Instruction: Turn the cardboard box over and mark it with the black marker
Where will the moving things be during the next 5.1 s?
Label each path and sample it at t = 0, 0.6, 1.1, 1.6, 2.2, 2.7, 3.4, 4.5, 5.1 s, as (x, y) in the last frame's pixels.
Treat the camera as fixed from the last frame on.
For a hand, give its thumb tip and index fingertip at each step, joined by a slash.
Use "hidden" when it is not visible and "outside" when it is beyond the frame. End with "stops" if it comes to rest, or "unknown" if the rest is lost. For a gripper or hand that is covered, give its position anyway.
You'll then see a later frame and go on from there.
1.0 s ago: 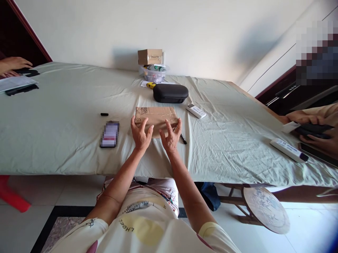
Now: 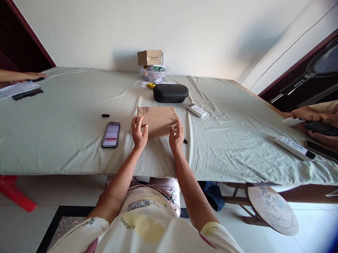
left hand: (146, 124)/(142, 117) (143, 130)/(138, 125) (141, 129)/(139, 126) (140, 127)/(139, 125) (142, 126)/(132, 121) (151, 128)/(133, 120) (142, 129)/(131, 121) (150, 131)/(151, 126) (142, 127)/(141, 129)
right hand: (173, 128)/(176, 117) (168, 131)/(177, 118) (167, 133)/(172, 123) (168, 132)/(170, 124) (170, 128)/(171, 124) (164, 129)/(171, 122) (168, 128)/(167, 127) (177, 125)/(175, 126) (166, 132)/(166, 132)

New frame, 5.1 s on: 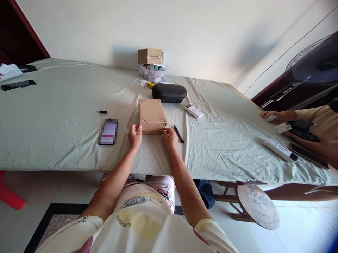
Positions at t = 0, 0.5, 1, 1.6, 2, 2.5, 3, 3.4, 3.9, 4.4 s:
black marker: (179, 134) (179, 134) (179, 134) (179, 134) (179, 134) (179, 134) (179, 134) (179, 134) (174, 127) (181, 128)
left hand: (140, 125)/(139, 127) (140, 125)/(139, 121) (138, 124)/(139, 118) (157, 129)/(161, 125) (161, 132)/(162, 130) (155, 131)/(161, 128) (159, 130)/(152, 123) (162, 129)/(150, 121) (156, 130)/(148, 121) (148, 125)/(141, 113)
right hand: (164, 131)/(163, 131) (156, 134)/(155, 135) (162, 128)/(163, 137) (165, 132)/(171, 122) (166, 130)/(170, 127) (173, 128)/(170, 126) (163, 131)/(160, 125) (162, 132)/(157, 126) (170, 134)/(169, 131) (178, 132)/(180, 127)

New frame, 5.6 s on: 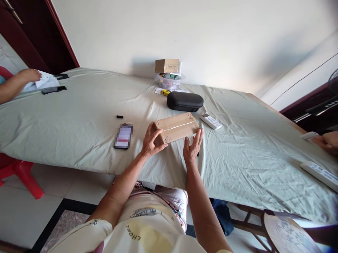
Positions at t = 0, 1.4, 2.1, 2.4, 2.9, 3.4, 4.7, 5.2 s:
brown cardboard box: (176, 129) (170, 127) (168, 125) (167, 125) (168, 128) (168, 127) stops
left hand: (167, 145)/(161, 131) (153, 132)/(149, 127) (165, 140)/(146, 124) (162, 138)/(145, 124) (150, 131)/(148, 126) (147, 132)/(148, 130) (158, 139)/(144, 126) (160, 137)/(145, 127)
right hand: (187, 138)/(200, 129) (189, 137)/(192, 134) (171, 138)/(189, 130) (182, 137)/(189, 131) (190, 138)/(187, 134) (187, 137)/(184, 134) (170, 140)/(183, 133) (173, 140)/(184, 132)

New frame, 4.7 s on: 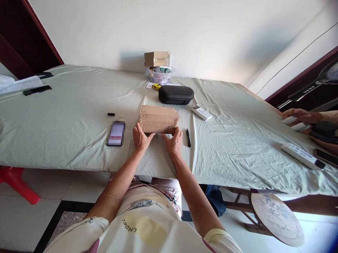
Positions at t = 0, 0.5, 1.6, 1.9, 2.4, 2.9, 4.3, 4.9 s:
black marker: (189, 138) (189, 138) (189, 138) (189, 138) (188, 132) (189, 130) (146, 140) (147, 139)
left hand: (152, 133)/(137, 122) (153, 132)/(138, 122) (145, 129)/(141, 126) (146, 127)/(142, 119) (145, 125)/(146, 120) (147, 125)/(147, 120) (151, 130)/(147, 119) (151, 130)/(148, 119)
right hand: (163, 133)/(175, 126) (166, 133)/(176, 124) (176, 136)/(175, 129) (176, 136)/(179, 127) (183, 137)/(182, 132) (187, 136)/(185, 131) (150, 137)/(148, 135) (151, 135)/(151, 133)

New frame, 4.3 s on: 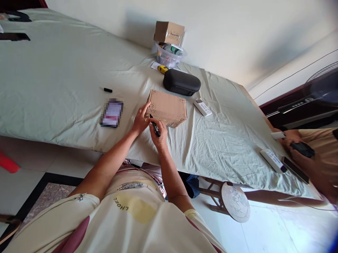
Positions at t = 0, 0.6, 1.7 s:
black marker: (155, 126) (158, 124) (184, 123)
right hand: (150, 123)/(148, 120) (153, 121)/(152, 119) (177, 124)/(181, 119)

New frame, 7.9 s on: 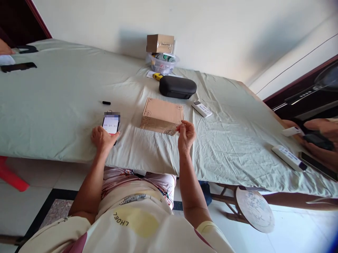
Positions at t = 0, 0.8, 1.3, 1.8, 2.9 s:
left hand: (117, 132)/(105, 127) (151, 119)/(142, 104) (150, 116)/(150, 111) (150, 117)/(150, 112) (151, 118)/(141, 107)

